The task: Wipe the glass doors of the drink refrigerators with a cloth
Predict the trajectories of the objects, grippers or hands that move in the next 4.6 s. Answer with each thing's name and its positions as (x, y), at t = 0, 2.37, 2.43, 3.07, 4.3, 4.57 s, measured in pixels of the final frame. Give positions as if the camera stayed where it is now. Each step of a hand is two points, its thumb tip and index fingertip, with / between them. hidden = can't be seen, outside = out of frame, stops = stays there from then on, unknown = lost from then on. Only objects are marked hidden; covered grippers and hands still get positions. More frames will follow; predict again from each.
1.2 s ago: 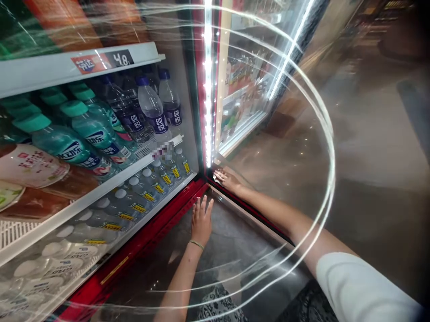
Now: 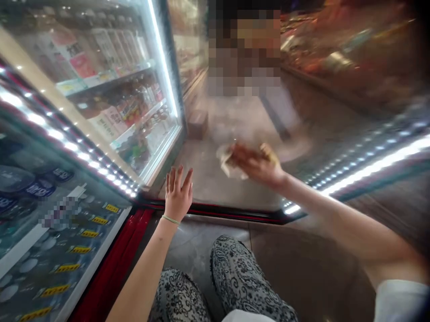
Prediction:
red-framed glass Coca-Cola fridge door: (228, 80) hidden hidden hidden outside outside

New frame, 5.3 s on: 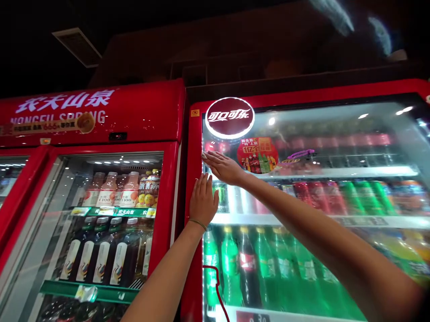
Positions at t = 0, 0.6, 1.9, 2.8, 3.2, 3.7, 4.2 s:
small white cloth: (205, 156) (203, 156) (260, 155) (265, 152) (286, 140) (269, 149) (276, 143)
left hand: (216, 190)/(213, 175) (215, 190)/(214, 177) (221, 191)/(220, 177) (242, 180)/(239, 170) stops
right hand: (213, 162)/(204, 153) (214, 163)/(204, 154) (264, 167)/(257, 151) (269, 166)/(259, 152) (283, 153)/(281, 137) (270, 163)/(263, 147) (274, 157)/(271, 140)

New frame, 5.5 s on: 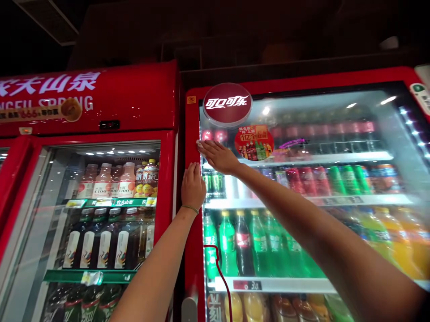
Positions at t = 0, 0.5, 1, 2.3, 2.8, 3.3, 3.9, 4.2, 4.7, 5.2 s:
small white cloth: (200, 144) (246, 144) (302, 124) (352, 117) outside outside (415, 115) outside outside (377, 107)
left hand: (199, 176)/(199, 163) (209, 179)/(213, 166) (277, 152)/(275, 139) (302, 148)/(292, 135) (356, 153)/(350, 139) (362, 154)/(351, 140) (358, 154)/(349, 140) (359, 153)/(351, 139) (362, 152)/(352, 138) (365, 151)/(355, 139)
right hand: (209, 157)/(199, 146) (256, 156)/(245, 146) (303, 137)/(291, 127) (350, 130)/(345, 114) (423, 125)/(419, 112) outside (421, 129)/(407, 116) (429, 113)/(425, 101) outside/(417, 101) (379, 120)/(366, 107)

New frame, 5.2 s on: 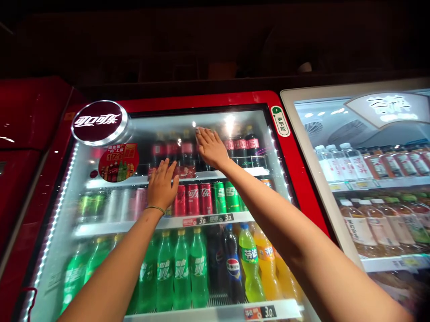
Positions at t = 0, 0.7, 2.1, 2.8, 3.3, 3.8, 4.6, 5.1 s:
small white cloth: (200, 131) (269, 143) (201, 148) (133, 167) (112, 168) (73, 175) (47, 179) (50, 176)
left hand: (176, 176)/(176, 163) (180, 177)/(178, 162) (118, 185)/(128, 176) (80, 192)/(86, 176) (84, 192)/(77, 178) (38, 203)/(47, 192) (9, 200)/(15, 194) (10, 200)/(18, 194)
right hand: (201, 145)/(196, 132) (263, 160)/(260, 145) (195, 162)/(201, 147) (139, 182)/(129, 168) (117, 183)/(110, 170) (79, 189)/(69, 174) (48, 193)/(45, 178) (49, 191)/(52, 176)

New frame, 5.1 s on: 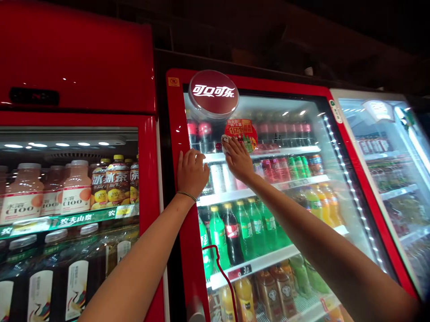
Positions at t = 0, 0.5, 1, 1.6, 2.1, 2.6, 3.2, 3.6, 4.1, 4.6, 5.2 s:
small white cloth: (226, 140) (209, 147) (199, 148) (239, 142) (344, 134) (330, 134) (214, 163) (260, 148) (338, 140) (364, 152) (279, 158)
left hand: (205, 163)/(207, 158) (202, 161)/(206, 153) (191, 158)/(196, 148) (212, 160)/(211, 147) (304, 149)/(301, 138) (306, 147)/(303, 136) (213, 170)/(206, 155) (255, 166)/(250, 152) (347, 165)/(340, 155) (339, 175)/(335, 164) (255, 193)/(253, 178)
right hand: (229, 155)/(222, 141) (216, 161)/(207, 147) (205, 164)/(194, 150) (243, 155)/(233, 145) (342, 143)/(338, 133) (327, 145)/(324, 134) (220, 180)/(211, 164) (264, 163)/(256, 149) (336, 153)/(332, 141) (358, 161)/(359, 151) (276, 175)/(276, 157)

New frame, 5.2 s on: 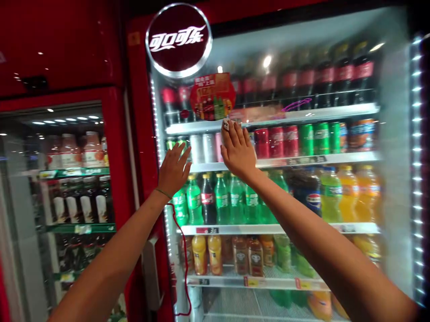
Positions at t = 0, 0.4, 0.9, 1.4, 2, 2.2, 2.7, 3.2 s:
small white cloth: (228, 125) (148, 151) (152, 142) (185, 125) (245, 128) (241, 186) (407, 126) (425, 137)
left hand: (189, 163)/(191, 148) (141, 185)/(144, 170) (138, 201)/(139, 184) (159, 193)/(158, 176) (211, 184)/(216, 167) (226, 185)/(231, 168) (296, 177)/(306, 160) (318, 176)/(327, 160)
right hand: (223, 147)/(223, 124) (157, 171)/(146, 154) (162, 162)/(146, 146) (191, 147)/(179, 129) (245, 151)/(240, 129) (251, 204)/(239, 189) (395, 151)/(396, 131) (396, 157)/(412, 135)

